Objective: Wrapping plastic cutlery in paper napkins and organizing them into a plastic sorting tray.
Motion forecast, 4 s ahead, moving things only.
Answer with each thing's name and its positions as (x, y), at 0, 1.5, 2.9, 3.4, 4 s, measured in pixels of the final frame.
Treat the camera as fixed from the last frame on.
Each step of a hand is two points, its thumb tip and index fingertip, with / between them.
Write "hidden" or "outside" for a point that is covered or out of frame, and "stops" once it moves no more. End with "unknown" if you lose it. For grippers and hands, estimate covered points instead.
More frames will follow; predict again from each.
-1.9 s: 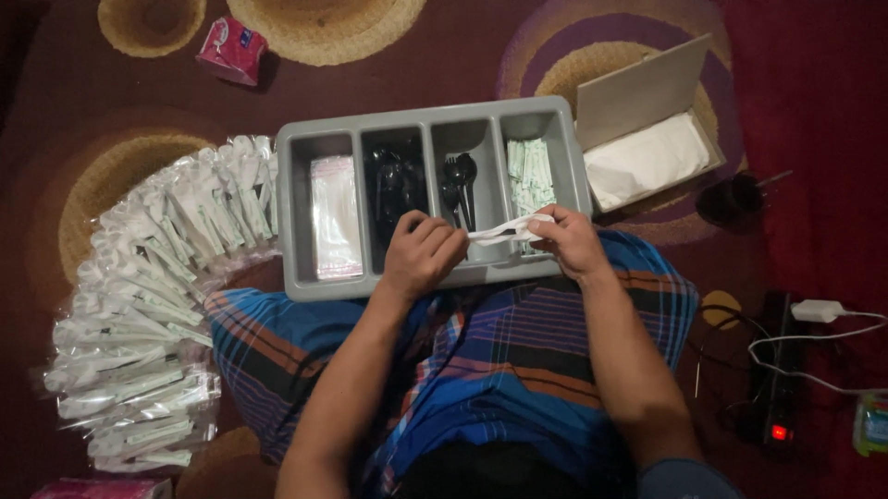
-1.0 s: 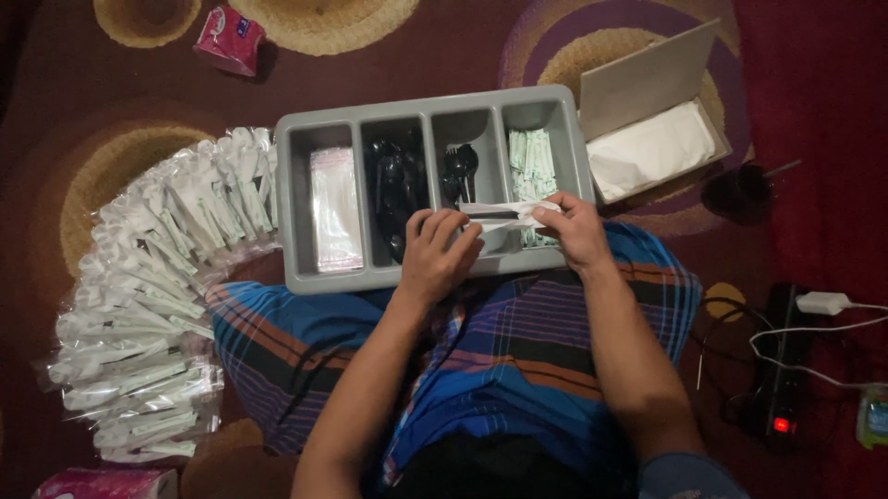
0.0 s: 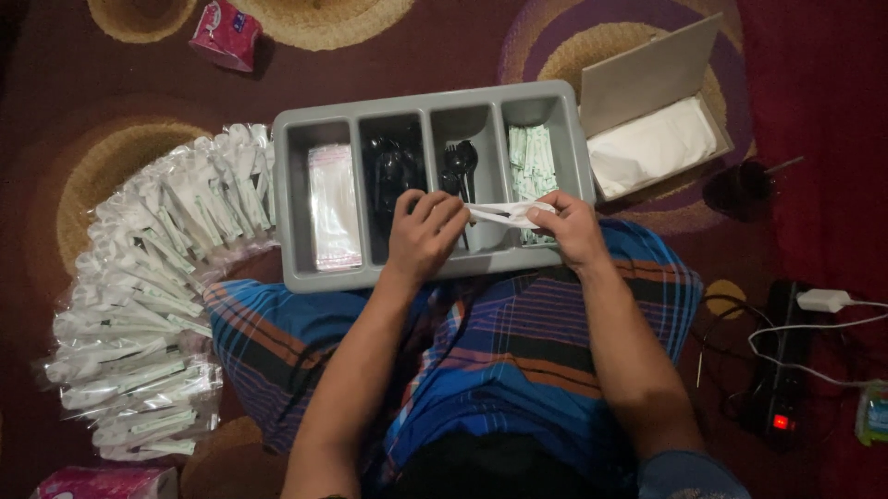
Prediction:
left hand: (469, 208)/(468, 211) (466, 230)/(451, 212) (461, 220)/(465, 226) (469, 225)/(459, 231) (468, 233)/(460, 233)

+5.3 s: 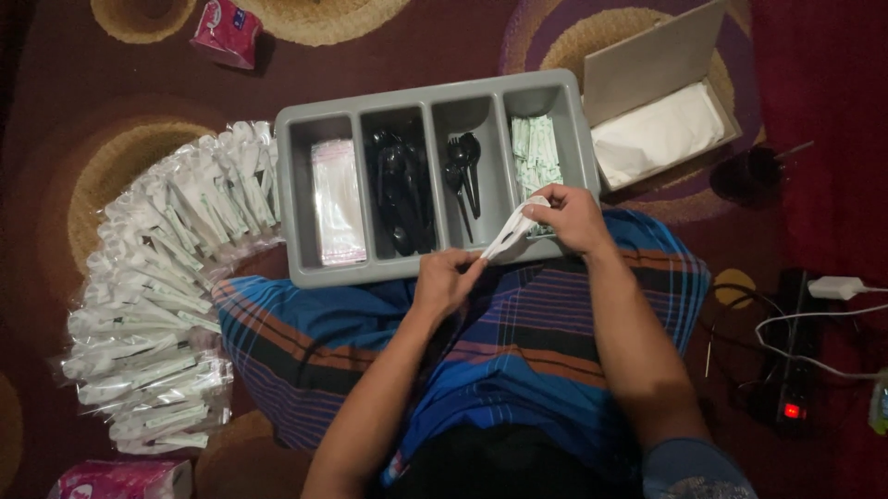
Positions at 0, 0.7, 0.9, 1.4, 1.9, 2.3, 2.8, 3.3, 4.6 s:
white napkin-wrapped black cutlery: (511, 231) (513, 238) (499, 226) (469, 206) (468, 205) (462, 199) (467, 194) (484, 199) (483, 207)
green and white toothpick packet: hidden hidden hidden hidden hidden hidden (503, 221) (491, 230) (485, 231)
left hand: (485, 264)/(482, 262) (491, 280)/(488, 278) (482, 270)/(482, 268) (471, 253)/(469, 252) (471, 250)/(468, 249) (467, 247)/(465, 245) (477, 243)/(471, 240) (487, 250)/(482, 244) (489, 255)/(487, 247)
right hand: (527, 213)/(528, 204) (525, 220)/(525, 206) (529, 212)/(522, 185) (524, 161)/(537, 144) (536, 162)/(540, 144) (537, 158)/(540, 160) (500, 239)/(505, 233) (487, 237)/(489, 232) (484, 243)/(486, 235)

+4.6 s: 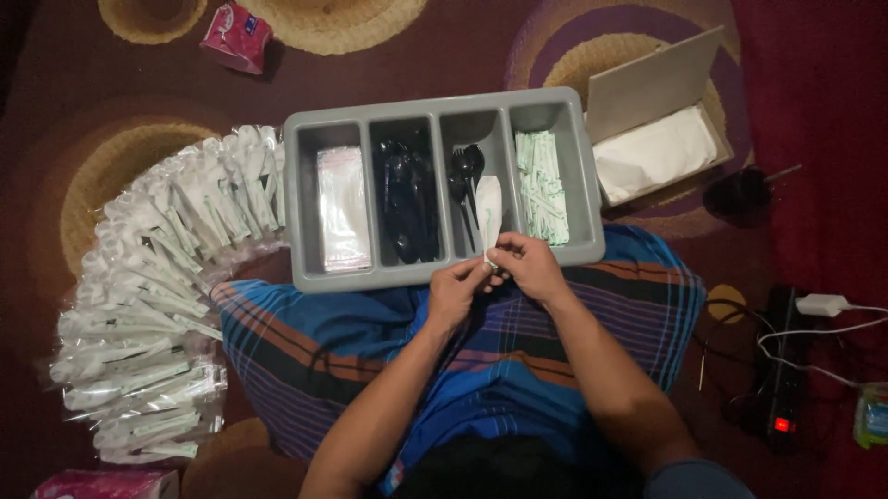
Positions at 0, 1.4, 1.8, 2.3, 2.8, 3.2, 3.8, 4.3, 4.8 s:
white napkin-wrapped black cutlery: (488, 218) (257, 212) (218, 216) (223, 219) (251, 218) (387, 219) (529, 167) (540, 176) (537, 239)
green and white toothpick packet: (490, 241) (267, 227) (237, 229) (241, 233) (268, 235) (354, 220) (514, 192) (525, 195) (525, 255)
clear plastic sleeve: hidden hidden hidden (324, 203) (325, 217) (445, 235) (512, 224) (506, 231) (584, 191)
left hand: (493, 265)/(491, 257) (285, 248)/(282, 246) (257, 248)/(255, 246) (262, 252)/(261, 251) (286, 253)/(285, 252) (415, 256)/(411, 249) (507, 223)/(502, 218) (516, 226)/(512, 217) (515, 281)/(512, 277)
right hand: (488, 253)/(490, 245) (489, 233)/(488, 225) (327, 242)/(327, 225) (331, 232)/(332, 230) (333, 208)/(335, 203) (468, 242)/(461, 237) (542, 250)/(534, 215) (519, 246)/(519, 243) (590, 195)/(592, 194)

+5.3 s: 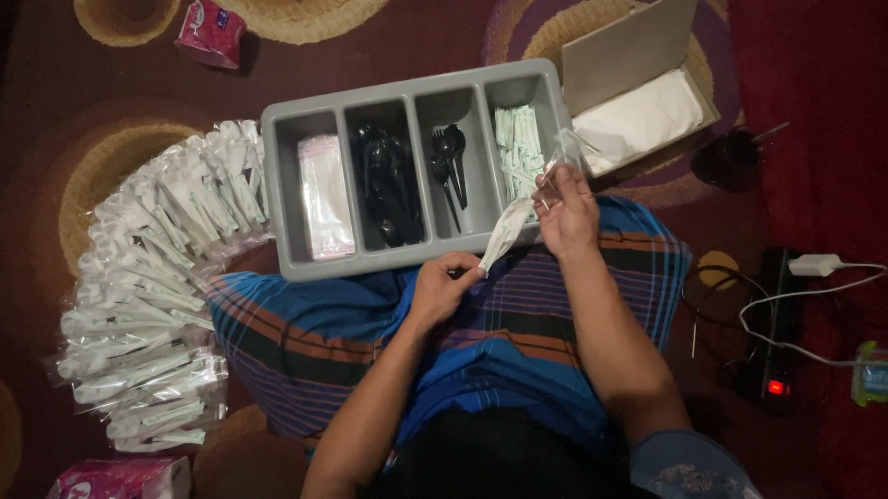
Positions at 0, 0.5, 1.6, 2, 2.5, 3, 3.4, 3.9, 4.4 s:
white napkin-wrapped black cutlery: (505, 233) (505, 228) (492, 219) (491, 220) (484, 212) (476, 210) (473, 210) (490, 198) (487, 185)
green and white toothpick packet: (495, 247) (496, 242) (486, 235) (485, 237) (479, 227) (473, 223) (472, 222) (486, 209) (482, 199)
clear plastic sleeve: (558, 166) (531, 174) (507, 182) (503, 186) (494, 185) (476, 197) (469, 195) (492, 184) (487, 178)
left hand: (484, 273)/(482, 270) (484, 268)/(483, 265) (478, 264)/(476, 260) (478, 264)/(475, 260) (473, 257)/(471, 254) (473, 255)/(470, 252) (473, 258)/(470, 255) (472, 258)/(468, 250) (468, 252)/(465, 242)
right hand: (565, 170)/(562, 170) (537, 178)/(537, 178) (515, 192)/(514, 181) (503, 201)/(504, 188) (486, 234)/(486, 197) (471, 235)/(468, 225) (468, 239)/(466, 223) (476, 219)/(479, 209) (465, 230)/(468, 216)

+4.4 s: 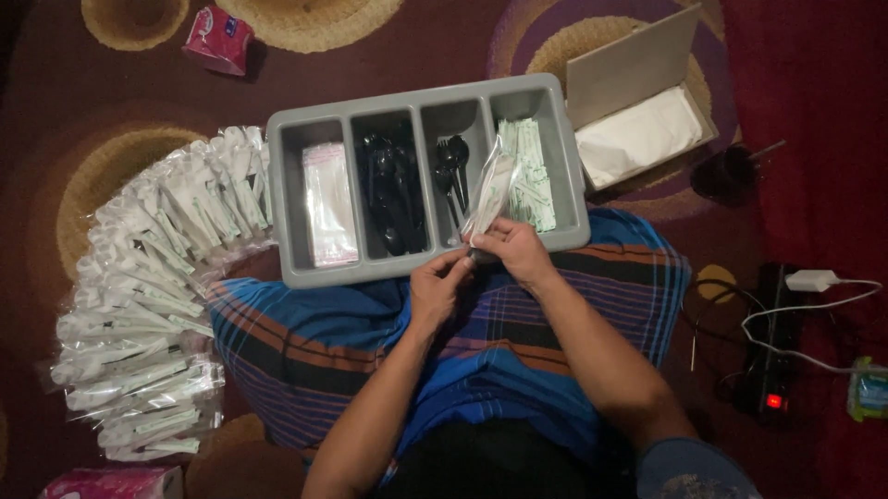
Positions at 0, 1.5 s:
clear plastic sleeve: (491, 190) (492, 209)
right hand: (468, 240)/(471, 227) (488, 224)/(491, 215)

